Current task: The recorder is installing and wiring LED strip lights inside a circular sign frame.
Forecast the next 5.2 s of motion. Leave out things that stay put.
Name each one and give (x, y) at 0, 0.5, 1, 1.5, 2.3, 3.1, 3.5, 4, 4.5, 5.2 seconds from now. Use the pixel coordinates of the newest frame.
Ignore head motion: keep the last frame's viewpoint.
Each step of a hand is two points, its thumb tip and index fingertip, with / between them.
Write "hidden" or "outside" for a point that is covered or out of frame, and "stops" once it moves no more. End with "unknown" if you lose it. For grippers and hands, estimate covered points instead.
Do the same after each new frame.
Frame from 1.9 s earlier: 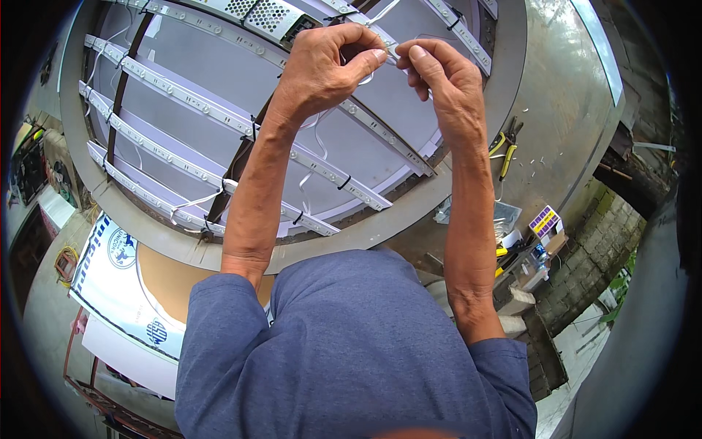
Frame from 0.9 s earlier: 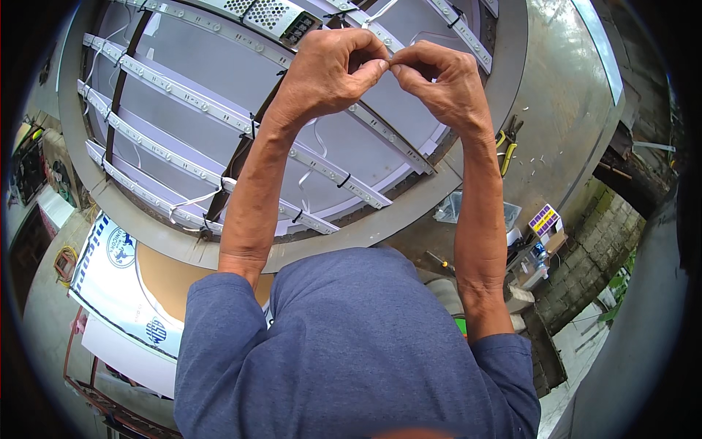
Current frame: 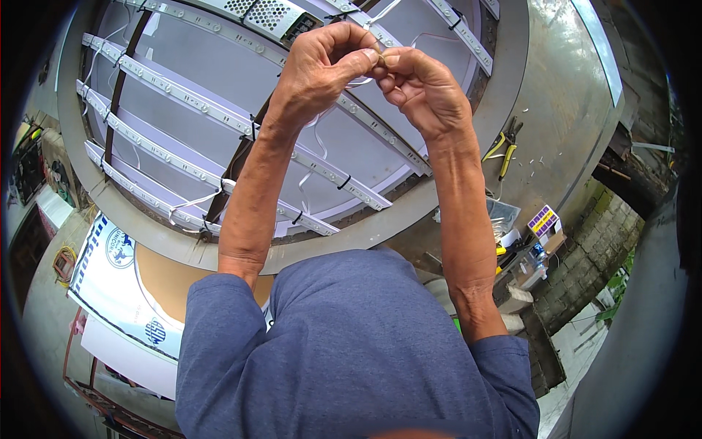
white electrical wire: (371, 75) (372, 70) (370, 70) (373, 66) (371, 75) (387, 73) (381, 64) (375, 71) stops
left hand: (373, 56)/(377, 53) (365, 47)/(368, 41) (371, 49)/(374, 42) (377, 47)/(378, 43) (374, 62)/(374, 56) (378, 77)/(384, 68) (377, 77)/(378, 68) (386, 58)/(384, 48) stops
right hand: (392, 59)/(380, 59) (428, 57)/(414, 55) (549, 112)/(550, 101) (384, 60)/(396, 50) (402, 56)/(393, 37) (398, 74)/(397, 85) (397, 80)/(397, 63) (406, 63)/(408, 57) (398, 71)/(404, 66) (393, 70)/(406, 51)

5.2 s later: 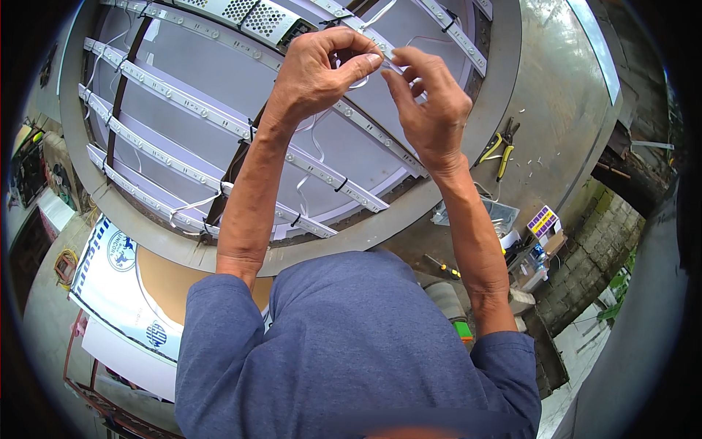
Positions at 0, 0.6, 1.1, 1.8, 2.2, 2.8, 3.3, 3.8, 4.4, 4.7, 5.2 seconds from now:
white electrical wire: (367, 77) (338, 94) (292, 140) (302, 132) (302, 101) (301, 114) (303, 115) (302, 130) (303, 133) (307, 137) (323, 110)
left hand: (378, 62)/(378, 57) (277, 58)/(263, 20) (238, 108)/(237, 92) (216, 117)/(218, 100) (300, 110)/(300, 86) (290, 124)/(293, 115) (301, 136)/(294, 118) (300, 150)/(290, 141) (298, 156)/(285, 156) (300, 160)/(289, 162) (306, 141)/(303, 129)
right hand: (387, 73)/(398, 55) (413, 66)/(413, 66) (321, 72)/(326, 57) (313, 24)/(304, 25) (302, 96)/(302, 92) (300, 116)/(298, 111) (304, 129)/(304, 122) (304, 149)/(301, 144) (303, 157)/(299, 150) (305, 161)/(304, 155) (313, 131)/(313, 134)

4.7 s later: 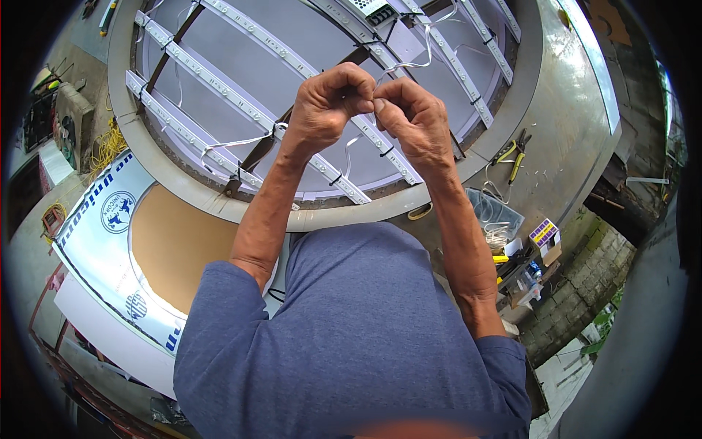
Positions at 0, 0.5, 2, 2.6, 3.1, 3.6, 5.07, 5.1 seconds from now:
yellow-handled wire stripper: (516, 151) (516, 151) (516, 151) (516, 151) (516, 151) (516, 151) (527, 167) (531, 169)
white electrical wire: (375, 93) (391, 75) (392, 94) (394, 90) (386, 82) (389, 76) (380, 78) (380, 76)
left hand: (371, 106)/(368, 100) (377, 93)/(380, 80) (436, 115)/(433, 107) (441, 114)/(438, 108) (435, 103)/(426, 100) (374, 60)/(371, 62) (380, 80)/(381, 79) (380, 79)/(381, 79)
right hand: (377, 106)/(374, 104) (386, 86)/(383, 90) (447, 112)/(443, 108) (453, 111)/(450, 107) (445, 100)/(441, 98) (412, 95)/(408, 98) (533, 184)/(518, 171) (537, 191)/(523, 175)

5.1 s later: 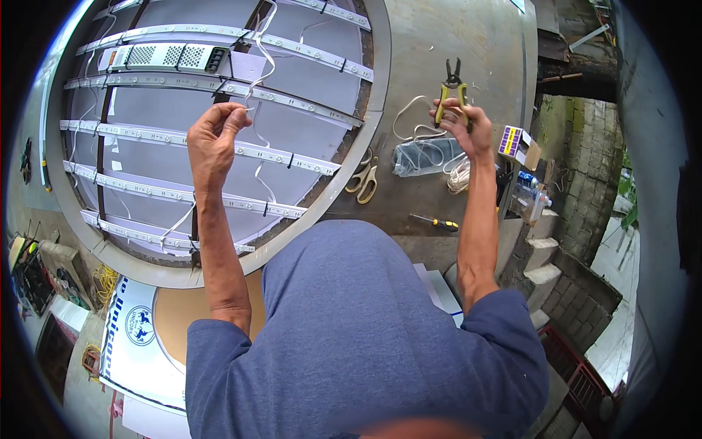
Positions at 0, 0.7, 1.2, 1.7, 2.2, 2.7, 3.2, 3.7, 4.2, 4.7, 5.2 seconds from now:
yellow-handled wire stripper: (453, 91) (269, 133) (253, 131) (254, 126) (254, 126) (257, 128) (257, 130) (264, 131) (259, 124) (237, 128) (333, 77)
white electrical wire: (248, 105) (246, 92) (242, 97) (244, 98) (244, 100) (242, 101) (243, 101) (242, 101) (236, 98) (228, 105) (226, 117)
left hand: (243, 110)/(246, 108) (237, 102)/(240, 97) (240, 105)/(239, 99) (243, 108)/(239, 100) (242, 110)/(240, 104) (239, 109)/(238, 106) (240, 109)/(240, 107) (240, 109)/(239, 108) (237, 106)/(240, 104) (217, 106)/(224, 99) (204, 110)/(216, 106)
right hand: (467, 108)/(446, 102) (302, 151)/(295, 164) (283, 144)/(284, 160) (280, 138)/(290, 154) (281, 137)/(291, 153) (280, 143)/(295, 151) (278, 146)/(298, 150) (282, 147)/(300, 144) (281, 145)/(296, 137) (262, 141)/(274, 157) (371, 100)/(356, 120)

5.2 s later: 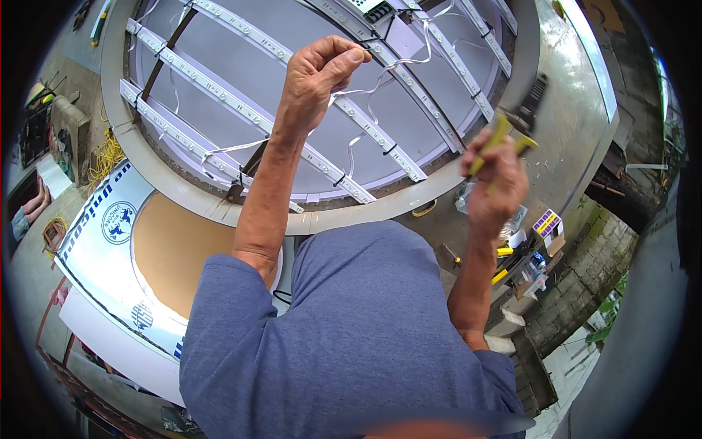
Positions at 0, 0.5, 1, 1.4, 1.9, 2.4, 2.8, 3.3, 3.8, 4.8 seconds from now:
yellow-handled wire stripper: (516, 124) (522, 189) (495, 171) (535, 167) (427, 71) (442, 107) (422, 135) (416, 132) stops
white electrical wire: (375, 75) (382, 75) (389, 81) (397, 93) (402, 98) (396, 88) (403, 91) (399, 93) stops
left hand: (358, 53)/(368, 57) (372, 75)/(375, 69) (377, 79)/(379, 71) (398, 93)/(396, 88) (399, 107)/(396, 100) (394, 95)/(390, 94) (396, 92)/(392, 94) (394, 93)/(393, 95) stops
right hand: (511, 151)/(485, 156) (523, 210)/(512, 199) (498, 185)/(489, 177) (504, 185)/(499, 173) (409, 98)/(412, 97) (431, 130)/(426, 136) (420, 160)/(411, 168) (414, 158)/(413, 165) (410, 158)/(416, 165) (407, 157)/(414, 162)

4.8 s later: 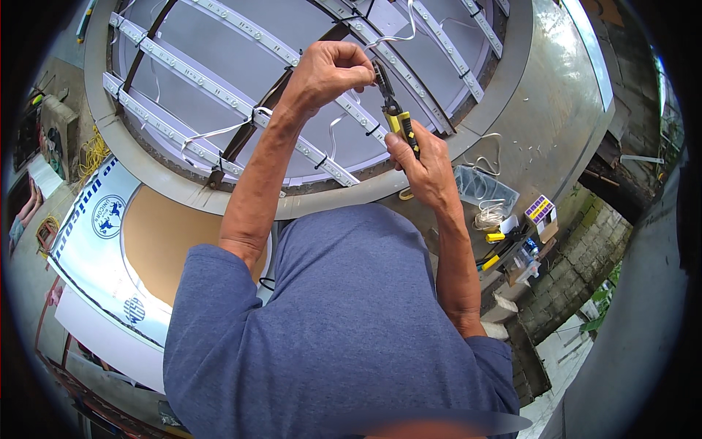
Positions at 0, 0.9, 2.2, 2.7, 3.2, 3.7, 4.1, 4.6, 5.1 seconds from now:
yellow-handled wire stripper: (394, 111) (394, 112) (384, 82) (537, 137) (481, 161) (486, 171) stops
white electrical wire: (375, 72) (374, 72) (372, 43) (352, 50) (360, 57) (364, 83) (364, 94) (378, 95) (367, 95)
left hand: (370, 76)/(370, 77) (366, 75)/(368, 75) (358, 41)/(369, 45) (336, 35)/(346, 39) (347, 45)/(355, 48) (358, 84)/(360, 87) (357, 97)/(358, 101) (372, 102)/(371, 97) (358, 102)/(363, 92)
right hand: (388, 138)/(397, 143) (387, 137)/(402, 141) (392, 108)/(378, 125) (530, 148)/(513, 147) (471, 156)/(484, 168) (451, 135)/(458, 123) (372, 102)/(373, 84) (389, 103)/(380, 92) (376, 92)/(374, 103)

